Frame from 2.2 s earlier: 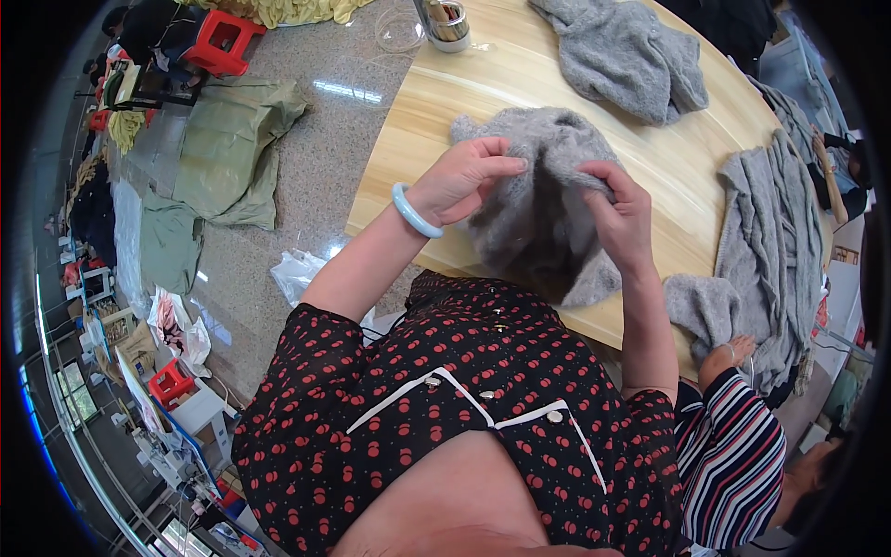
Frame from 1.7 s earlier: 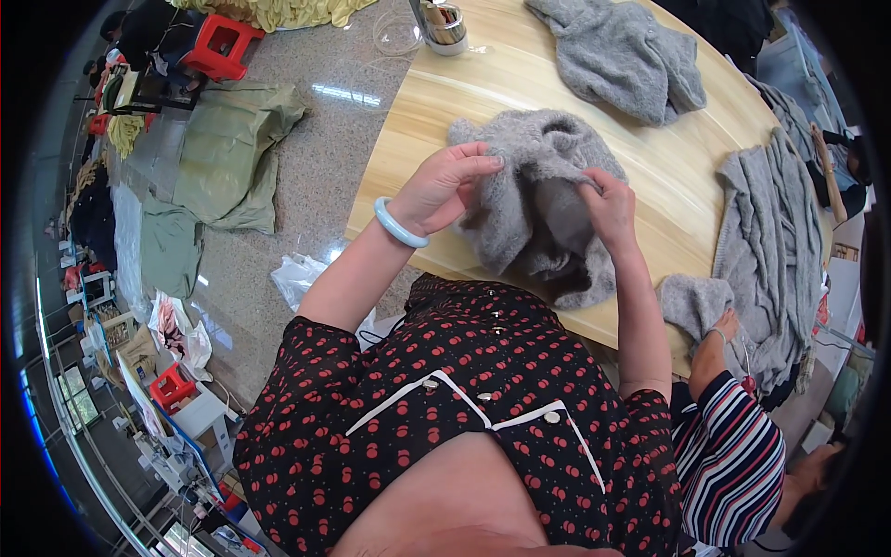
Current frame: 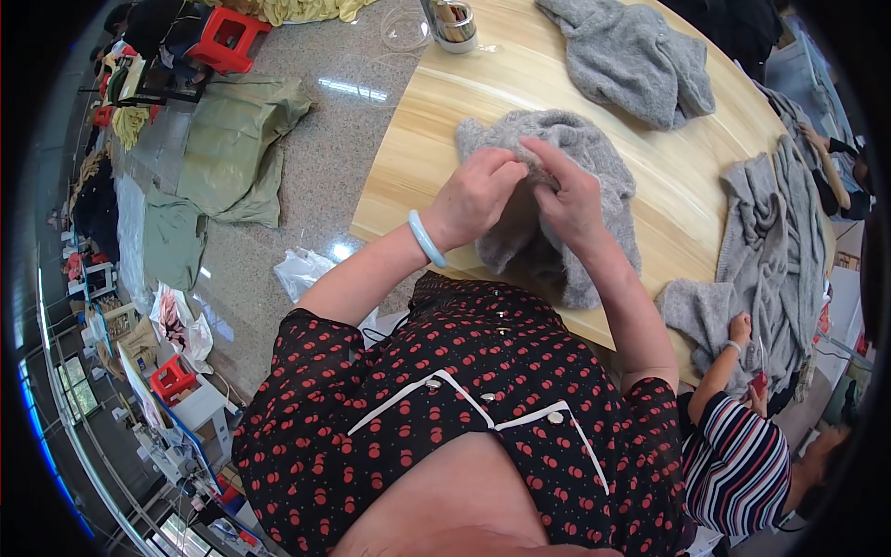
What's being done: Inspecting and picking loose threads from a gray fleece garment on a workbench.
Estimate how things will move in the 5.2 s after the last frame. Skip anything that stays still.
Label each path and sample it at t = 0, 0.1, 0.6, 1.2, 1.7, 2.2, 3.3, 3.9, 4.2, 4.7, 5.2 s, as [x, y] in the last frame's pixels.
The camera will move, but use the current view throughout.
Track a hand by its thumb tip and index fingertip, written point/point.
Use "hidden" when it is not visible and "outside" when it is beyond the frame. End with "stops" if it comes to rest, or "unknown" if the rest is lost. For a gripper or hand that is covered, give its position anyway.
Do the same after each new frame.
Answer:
gray fleece cardigan: [550, 195] [548, 197] [546, 194] [545, 193] [545, 192] [542, 192] [543, 194] [543, 189] [528, 186] stops
left hand: [515, 181]/[523, 169] [511, 183]/[526, 169] [513, 170]/[520, 163] [520, 158]/[529, 150] [527, 162]/[535, 156] [534, 158]/[542, 157] [467, 207]/[464, 207] [520, 180]/[525, 178] [521, 181]/[520, 176] [494, 190]/[494, 193] [497, 190]/[505, 184]
right hand: [543, 180]/[536, 159] [542, 177]/[528, 153] [547, 175]/[533, 156] [551, 179]/[546, 159] [556, 175]/[546, 153] [560, 174]/[546, 158] [598, 190]/[593, 173] [532, 184]/[532, 170] [538, 180]/[537, 174] [566, 205]/[567, 190] [587, 189]/[581, 175]

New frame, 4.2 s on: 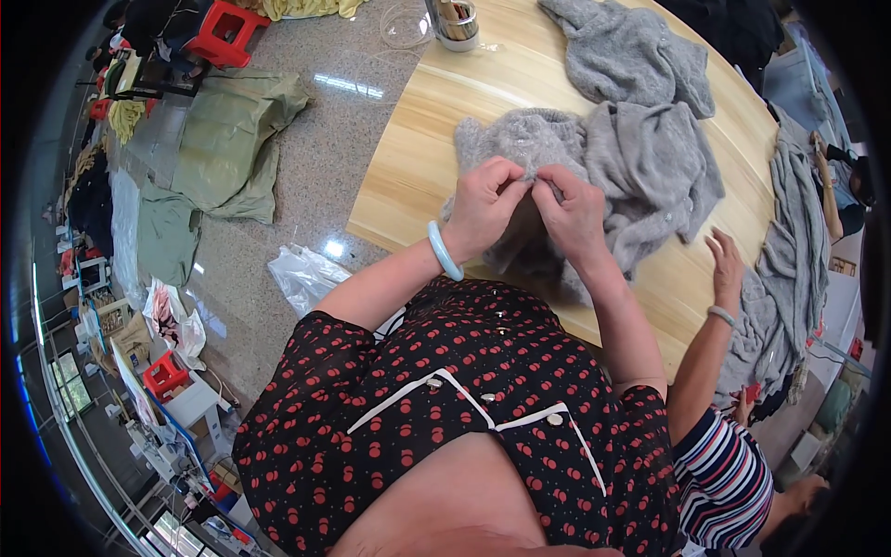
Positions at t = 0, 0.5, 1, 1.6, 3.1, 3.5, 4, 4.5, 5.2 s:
left hand: [523, 182]/[521, 177] [496, 191]/[495, 194] [500, 192]/[507, 185] [524, 170]/[531, 164] [494, 178]/[496, 171] [489, 183]/[494, 172] [496, 176]/[500, 169] [494, 183]/[502, 174] [483, 150]/[497, 164]
right hand: [540, 182]/[538, 176] [566, 207]/[567, 192] [587, 191]/[582, 178] [557, 191]/[550, 167] [520, 189]/[515, 177] [516, 189]/[512, 178] [516, 180]/[515, 165] [524, 182]/[515, 164] [500, 219]/[491, 209]

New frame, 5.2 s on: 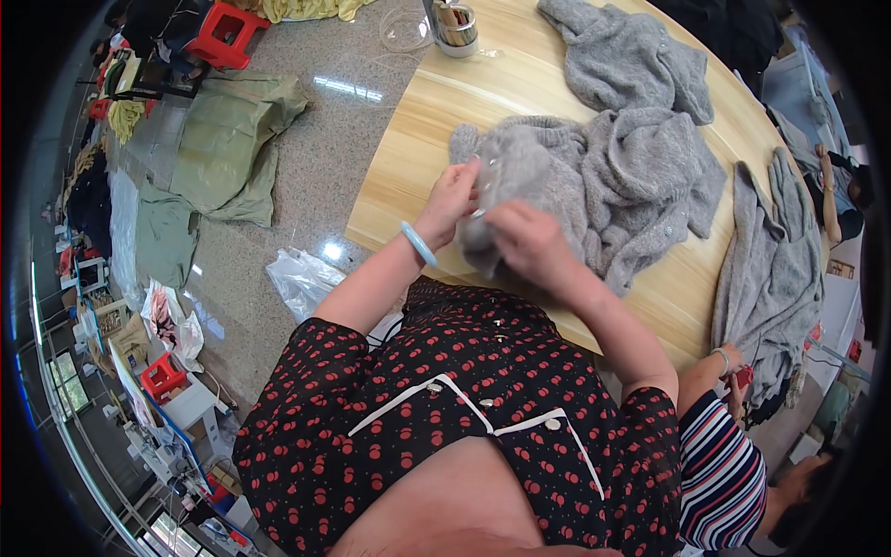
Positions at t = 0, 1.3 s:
left hand: [481, 159]/[496, 173] [432, 209]/[446, 158]
right hand: [498, 229]/[489, 220] [568, 145]/[540, 108]

